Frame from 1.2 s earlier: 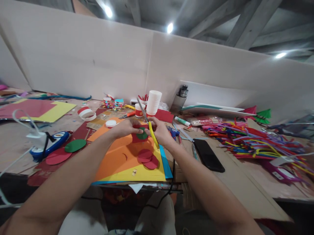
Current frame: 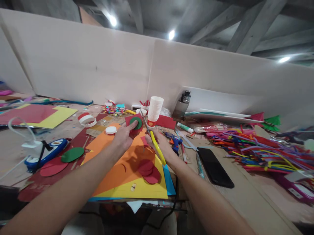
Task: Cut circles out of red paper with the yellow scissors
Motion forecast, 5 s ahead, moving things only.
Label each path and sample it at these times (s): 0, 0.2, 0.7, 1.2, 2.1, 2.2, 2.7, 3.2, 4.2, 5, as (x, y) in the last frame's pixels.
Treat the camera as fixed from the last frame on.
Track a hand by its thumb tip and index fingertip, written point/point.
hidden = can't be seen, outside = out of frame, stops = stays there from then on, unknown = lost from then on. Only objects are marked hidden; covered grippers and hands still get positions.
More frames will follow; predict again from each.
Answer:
left hand: (138, 121)/(135, 119) (138, 121)/(136, 120) (137, 120)/(135, 121) (139, 120)/(136, 119) (137, 120)/(134, 120) (137, 120)/(134, 120) (138, 120)/(135, 121) (139, 122)/(137, 121) (142, 124)/(139, 122) (142, 126)/(140, 124)
right hand: (145, 137)/(145, 133) (144, 137)/(144, 136) (145, 136)/(147, 139) (144, 136)/(148, 141) (141, 139)/(145, 140) (142, 139)/(145, 141) (142, 139)/(146, 141) (143, 139)/(147, 141) (145, 138)/(146, 138) (145, 139)/(150, 142)

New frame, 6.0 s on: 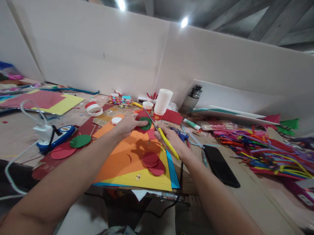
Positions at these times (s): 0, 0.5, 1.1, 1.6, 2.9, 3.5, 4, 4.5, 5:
yellow-handled scissors: (159, 130) (159, 131) (159, 133) (170, 125) (167, 126) (157, 132) (161, 128) stops
red paper with green circle template: (144, 122) (143, 123) (142, 125) (149, 131) (143, 115) (133, 108) (146, 118) stops
left hand: (150, 123)/(148, 120) (149, 124)/(148, 122) (147, 127)/(145, 125) (151, 136)/(151, 134) (148, 113)/(144, 114) (137, 106)/(133, 108) (151, 117)/(147, 115) stops
right hand: (153, 133)/(155, 135) (153, 135)/(156, 137) (153, 137)/(158, 140) (158, 130)/(162, 123) (157, 125)/(160, 123) (150, 136)/(153, 137) (154, 130)/(155, 131) (153, 130)/(152, 128) (154, 131)/(154, 131)

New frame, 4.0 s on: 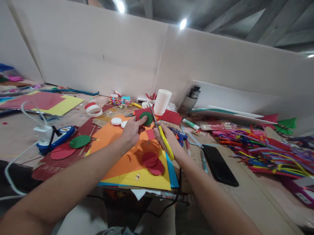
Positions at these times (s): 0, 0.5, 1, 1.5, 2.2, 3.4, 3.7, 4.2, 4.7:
yellow-handled scissors: (159, 128) (159, 128) (160, 129) (160, 129) (161, 130) (159, 131) (159, 132) (158, 133) (157, 135)
red paper with green circle template: (145, 118) (145, 118) (145, 119) (146, 120) (145, 120) (143, 123) (143, 124) (142, 126) (139, 125)
left hand: (150, 117)/(145, 115) (149, 117)/(145, 116) (150, 117)/(146, 117) (151, 119)/(148, 118) (150, 119)/(147, 120) (147, 124)/(145, 125) (147, 126)/(146, 125) (145, 128)/(144, 126) (143, 127)/(140, 126)
right hand: (153, 130)/(154, 131) (152, 130)/(151, 128) (153, 131)/(153, 131) (153, 131)/(156, 133) (155, 130)/(158, 136) (153, 134)/(157, 138) (153, 134)/(156, 139) (152, 136)/(158, 140) (152, 139)/(152, 137)

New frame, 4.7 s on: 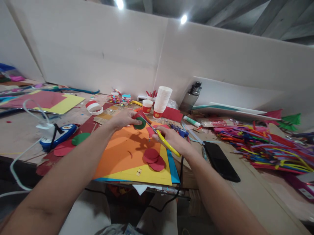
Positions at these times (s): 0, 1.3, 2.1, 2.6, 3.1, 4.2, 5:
yellow-handled scissors: (158, 132) (173, 121) (160, 128) (160, 126) (161, 126) stops
red paper with green circle template: (139, 122) (155, 123) (142, 113) (147, 117) (147, 118) (146, 118) (146, 121)
left hand: (143, 124)/(141, 123) (158, 121)/(156, 120) (148, 111)/(144, 111) (151, 116)/(149, 116) (151, 116)/(149, 116) (152, 118)/(150, 116) (150, 122)/(149, 120)
right hand: (153, 135)/(153, 134) (160, 120)/(166, 117) (153, 129)/(156, 132) (153, 129)/(156, 130) (154, 129)/(157, 132) stops

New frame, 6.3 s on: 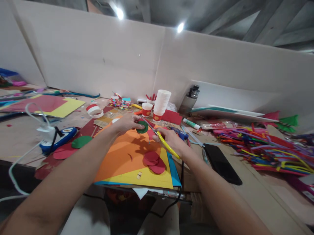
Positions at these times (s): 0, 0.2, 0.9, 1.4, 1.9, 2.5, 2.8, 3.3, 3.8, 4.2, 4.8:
yellow-handled scissors: (158, 133) (158, 133) (157, 135) (179, 120) (160, 128) (172, 126) (166, 127) (159, 132) (161, 129) stops
red paper with green circle template: (142, 126) (142, 126) (139, 125) (145, 123) (151, 129) (155, 128) (144, 118) (137, 112) (146, 119) stops
left hand: (145, 128)/(144, 128) (145, 128)/(146, 127) (142, 127)/(140, 126) (147, 125)/(147, 124) (153, 136)/(155, 134) (161, 127)/(158, 126) (148, 115)/(146, 116) (139, 110)/(137, 109) (151, 118)/(148, 118) stops
right hand: (151, 137)/(155, 139) (151, 137)/(155, 140) (152, 139)/(153, 136) (165, 123)/(171, 117) (154, 133)/(154, 123) (159, 127)/(166, 122) (155, 129)/(159, 124) (153, 134)/(157, 137) (153, 132)/(157, 135) stops

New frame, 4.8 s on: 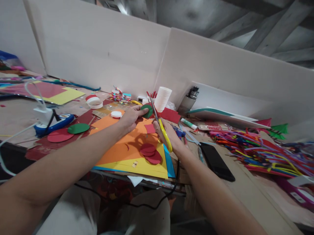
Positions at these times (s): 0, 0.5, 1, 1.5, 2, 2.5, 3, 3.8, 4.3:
red paper with green circle template: (147, 110) (146, 111) (146, 111) (145, 112) (144, 112) (145, 114) (143, 112) (147, 116) (146, 117)
left hand: (152, 109)/(148, 110) (152, 109)/(148, 111) (151, 110)/(148, 111) (150, 111)/(147, 112) (149, 112)/(146, 113) (148, 113)/(146, 114) (147, 113)/(147, 112) (151, 116)/(148, 117) (150, 117)/(148, 117)

